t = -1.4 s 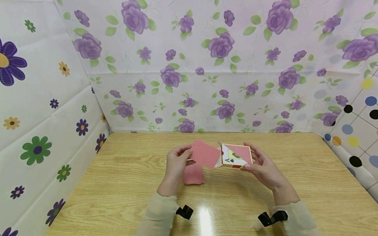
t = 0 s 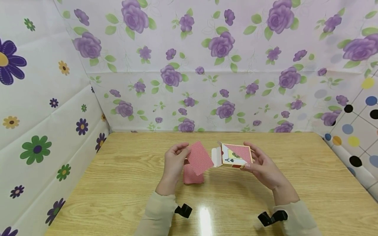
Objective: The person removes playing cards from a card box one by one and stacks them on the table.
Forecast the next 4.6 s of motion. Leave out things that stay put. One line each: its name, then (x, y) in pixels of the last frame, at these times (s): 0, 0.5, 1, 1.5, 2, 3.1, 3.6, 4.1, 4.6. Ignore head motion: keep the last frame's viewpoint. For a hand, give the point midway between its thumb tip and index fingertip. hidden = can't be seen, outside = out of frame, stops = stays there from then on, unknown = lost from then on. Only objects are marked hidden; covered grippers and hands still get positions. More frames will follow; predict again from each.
red-backed playing card: (200, 158) (197, 160) (195, 160) (195, 159) (194, 159) (192, 160) (191, 161) (192, 163) (192, 166)
left hand: (188, 145) (188, 145) (187, 145) (186, 145) (185, 144) (182, 147) (182, 148) (183, 151) (183, 154)

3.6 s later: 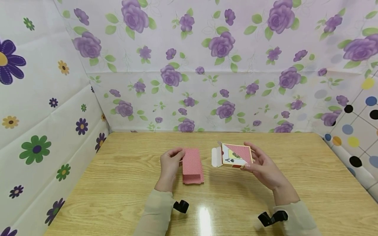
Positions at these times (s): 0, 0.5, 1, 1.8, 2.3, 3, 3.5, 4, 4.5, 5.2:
red-backed playing card: (191, 161) (192, 163) (192, 166) (192, 167) (193, 169) stops
left hand: (182, 149) (183, 151) (183, 154) (182, 155) (183, 158) stops

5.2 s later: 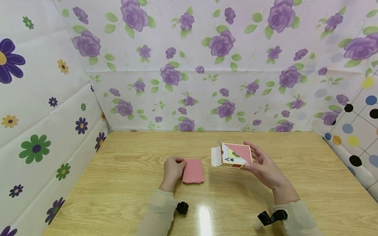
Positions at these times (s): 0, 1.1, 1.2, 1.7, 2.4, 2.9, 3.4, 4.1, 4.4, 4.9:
left hand: (184, 159) (182, 156) (182, 154) (188, 149) (198, 152) (206, 154) (208, 155) (211, 157) stops

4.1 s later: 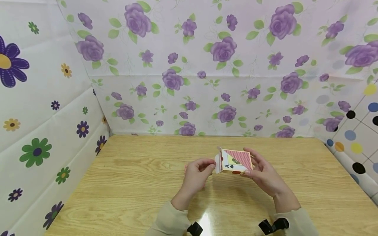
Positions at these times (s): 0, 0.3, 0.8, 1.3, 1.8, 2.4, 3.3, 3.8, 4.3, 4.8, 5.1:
red-backed playing card: hidden hidden hidden hidden hidden (217, 162) (215, 161) (215, 160) (214, 159) stops
left hand: (212, 162) (213, 163) (214, 163) (215, 164) (215, 165) (214, 163) (209, 160) (207, 159) (203, 158) (200, 156) (198, 156)

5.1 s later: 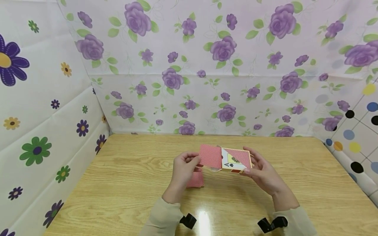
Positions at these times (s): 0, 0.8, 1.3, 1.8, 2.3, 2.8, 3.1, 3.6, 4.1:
red-backed playing card: (211, 156) (209, 155) (207, 155) (203, 157) (196, 163) (194, 165) (192, 167) stops
left hand: (198, 155) (195, 153) (192, 151) (189, 150) (186, 149) (186, 150) (186, 152) stops

